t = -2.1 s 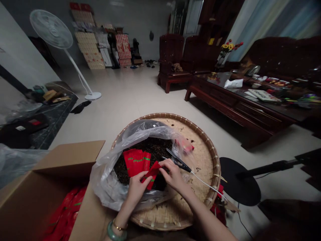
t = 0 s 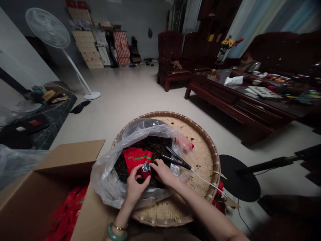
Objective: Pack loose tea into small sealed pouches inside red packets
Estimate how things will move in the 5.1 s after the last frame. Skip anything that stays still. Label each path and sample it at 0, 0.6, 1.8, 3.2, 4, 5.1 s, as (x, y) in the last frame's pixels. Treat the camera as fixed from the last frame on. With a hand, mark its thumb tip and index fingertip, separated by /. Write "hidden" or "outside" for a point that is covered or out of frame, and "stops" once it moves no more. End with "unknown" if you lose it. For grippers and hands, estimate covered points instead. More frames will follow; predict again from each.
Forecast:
red packet with green stripe: (145, 172) (144, 171) (145, 172) (152, 171) stops
left hand: (148, 175)/(143, 166) (146, 174)/(142, 165) (149, 175)/(145, 165) (156, 172)/(152, 162) stops
right hand: (159, 176)/(149, 166) (155, 177)/(150, 172) (162, 158)/(159, 155) (163, 169)/(153, 158) (162, 168)/(154, 163) (156, 164)/(152, 162)

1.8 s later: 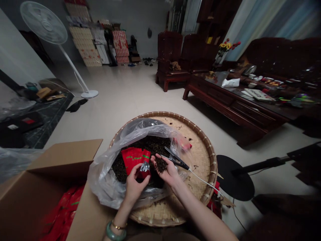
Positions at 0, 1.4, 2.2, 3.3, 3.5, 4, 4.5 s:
red packet with green stripe: (144, 171) (151, 171) (151, 172) (151, 172) (151, 171) (149, 175) (151, 178)
left hand: (148, 174)/(143, 165) (154, 172)/(150, 162) (155, 174)/(153, 163) (154, 173)/(151, 162) (154, 174)/(150, 161) (153, 175)/(150, 163) (153, 178)/(151, 165)
right hand: (160, 157)/(158, 154) (162, 169)/(151, 158) (161, 167)/(152, 163) (155, 164)/(151, 162) (157, 167)/(150, 162) (154, 172)/(152, 172) (151, 172)/(147, 172)

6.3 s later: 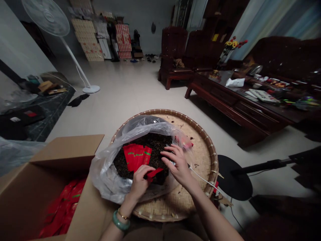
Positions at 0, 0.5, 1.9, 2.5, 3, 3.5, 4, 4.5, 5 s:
black handheld heat sealer: (181, 159) (181, 159) (177, 159) (165, 161) (161, 161) (162, 161) (162, 160) (174, 157) (179, 160)
left hand: (151, 173)/(155, 172) (158, 183)/(158, 180) (159, 171)/(157, 169) (160, 174)/(157, 170) (161, 177)/(158, 171) (160, 177)/(158, 171) (160, 176)/(157, 170) (161, 177)/(159, 173) (159, 170)/(161, 172)
right hand: (165, 158)/(162, 154) (156, 162)/(157, 166) (166, 155)/(168, 147) (167, 168)/(163, 156) (160, 164)/(156, 161) (161, 165)/(157, 161) (161, 164)/(158, 160) (166, 155)/(166, 149) (163, 152)/(159, 159)

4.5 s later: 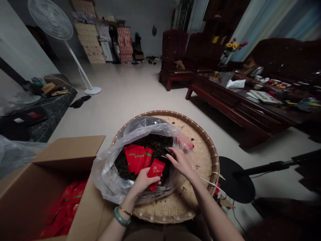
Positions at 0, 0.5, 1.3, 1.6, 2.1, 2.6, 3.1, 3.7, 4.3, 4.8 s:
red packet with green stripe: (147, 157) (147, 157) (144, 163) (143, 158) (152, 164) (154, 173) (156, 171) (159, 166) (157, 173) (146, 168)
left hand: (162, 178)/(160, 174) (160, 171)/(162, 172) (143, 163)/(142, 158) (142, 162)/(138, 155) (151, 165)/(148, 172) (152, 170)/(154, 171) (152, 170)/(153, 165) (143, 156)/(149, 156) (155, 179)/(159, 165) (147, 170)/(145, 162)
right hand: (167, 156)/(166, 150) (164, 153)/(160, 159) (149, 158)/(145, 146) (155, 151)/(155, 151) (156, 164)/(156, 151) (155, 165)/(154, 166) (154, 174)/(152, 175) (164, 166)/(158, 166) (156, 171)/(154, 176) (159, 170)/(152, 162)

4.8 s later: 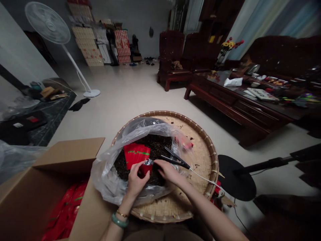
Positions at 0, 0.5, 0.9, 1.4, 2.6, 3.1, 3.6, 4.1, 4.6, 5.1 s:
red packet with green stripe: (145, 168) (141, 168) (141, 169) (141, 169) (155, 166) (153, 167) (154, 169) (154, 169) (155, 170) (149, 167)
left hand: (147, 170)/(145, 162) (144, 170)/(139, 162) (145, 170)/(140, 163) (145, 170)/(140, 163) (157, 169)/(155, 159) (156, 170)/(154, 160) (159, 172)/(153, 159) (157, 172)/(155, 162) (158, 173)/(157, 163) (156, 169)/(151, 160)
right hand: (159, 170)/(152, 162) (157, 177)/(149, 168) (157, 176)/(152, 172) (159, 161)/(155, 158) (173, 145)/(165, 146) (168, 150)/(156, 151) (159, 157)/(151, 151) (155, 169)/(153, 159) (159, 169)/(151, 162) (162, 178)/(156, 171)

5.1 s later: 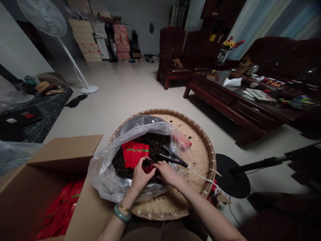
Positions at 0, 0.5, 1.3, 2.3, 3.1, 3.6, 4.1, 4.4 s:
red packet with green stripe: (147, 166) (148, 165) (150, 167) (152, 172) (154, 168) (155, 171) (155, 178) (154, 177)
left hand: (154, 167)/(149, 159) (154, 168)/(149, 157) (153, 169)/(150, 157) (154, 180)/(155, 174) (154, 178)/(156, 171) (159, 174)/(158, 173) (161, 179)/(160, 172) (163, 175)/(161, 171)
right hand: (160, 176)/(153, 169) (161, 165)/(158, 163) (152, 168)/(149, 169) (161, 164)/(159, 164) (155, 162)/(159, 158) (154, 162)/(157, 165) (148, 165)/(156, 168) (151, 158)/(154, 162)

